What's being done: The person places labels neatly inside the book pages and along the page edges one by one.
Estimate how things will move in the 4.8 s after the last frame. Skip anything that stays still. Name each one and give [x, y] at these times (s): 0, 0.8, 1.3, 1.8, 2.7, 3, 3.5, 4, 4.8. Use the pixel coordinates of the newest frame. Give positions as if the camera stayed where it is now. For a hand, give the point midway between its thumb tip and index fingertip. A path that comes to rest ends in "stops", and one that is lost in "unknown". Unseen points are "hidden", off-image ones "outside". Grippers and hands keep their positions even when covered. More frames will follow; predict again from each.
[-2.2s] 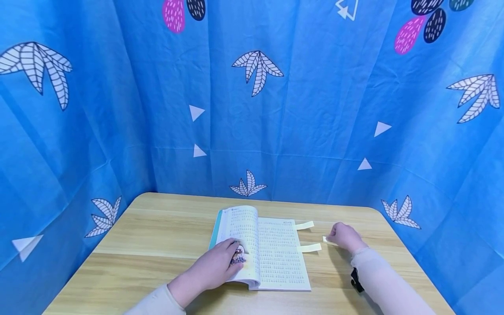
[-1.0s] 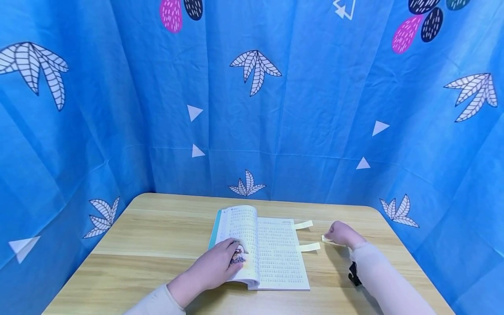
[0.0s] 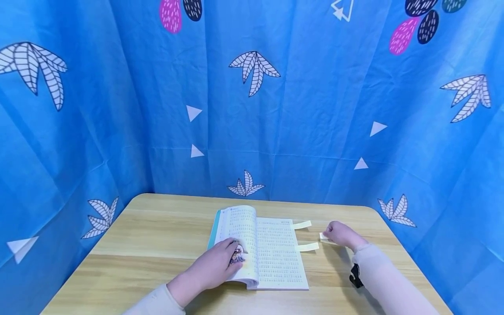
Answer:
pale yellow sticky label: [327, 236] [327, 236] [327, 238] [325, 241] [320, 250] [319, 255] [318, 262] [316, 269] [314, 278]
right hand: [325, 236] [322, 236] [320, 237] [317, 240] [313, 249] [313, 255] [311, 261] [308, 268] [305, 276]

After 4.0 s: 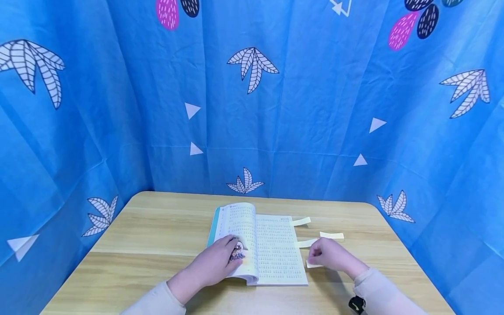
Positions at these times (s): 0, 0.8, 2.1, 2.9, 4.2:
pale yellow sticky label: [315, 265] [313, 274] [314, 279] stops
right hand: [307, 264] [304, 273] [304, 280] stops

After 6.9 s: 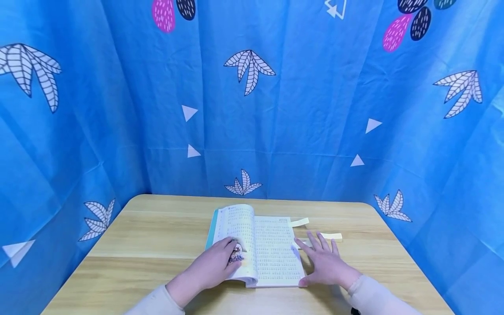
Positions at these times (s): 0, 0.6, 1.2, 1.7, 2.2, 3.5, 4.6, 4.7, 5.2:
left hand: [235, 254] [234, 255] [236, 255] [236, 253] [238, 251] [252, 260] [260, 276] stops

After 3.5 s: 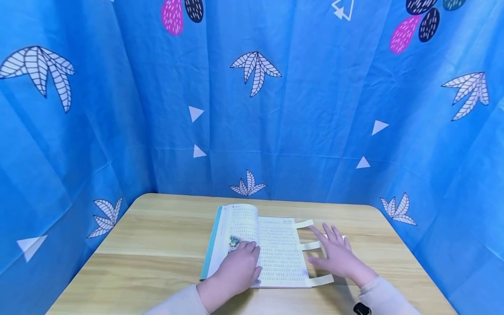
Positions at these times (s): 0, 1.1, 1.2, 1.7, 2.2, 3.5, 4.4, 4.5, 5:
left hand: [257, 260] [264, 276] [264, 275] [264, 273] [262, 271] [258, 267] [256, 263] [255, 261] [249, 256]

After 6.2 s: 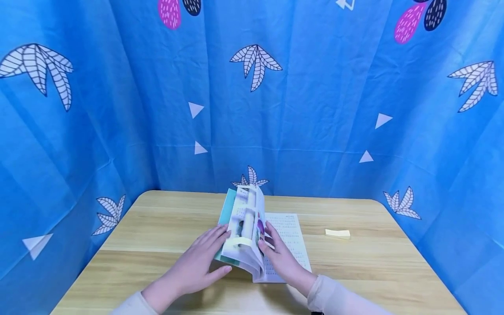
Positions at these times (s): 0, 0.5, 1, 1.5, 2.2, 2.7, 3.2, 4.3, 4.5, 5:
left hand: [227, 250] [212, 243] [208, 242] [197, 233] [199, 228] [212, 232] [218, 243] [222, 244] stops
right hand: [260, 231] [255, 230] [239, 231] [227, 237] [220, 248] [222, 257] [221, 253] [220, 252] [221, 252] [224, 252]

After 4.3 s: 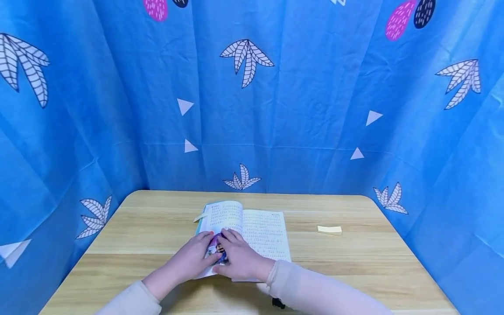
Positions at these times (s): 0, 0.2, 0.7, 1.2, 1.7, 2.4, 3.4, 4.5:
right hand: [212, 253] [213, 253] [216, 252] [223, 249] [239, 245] [263, 236] [301, 228] [319, 223]

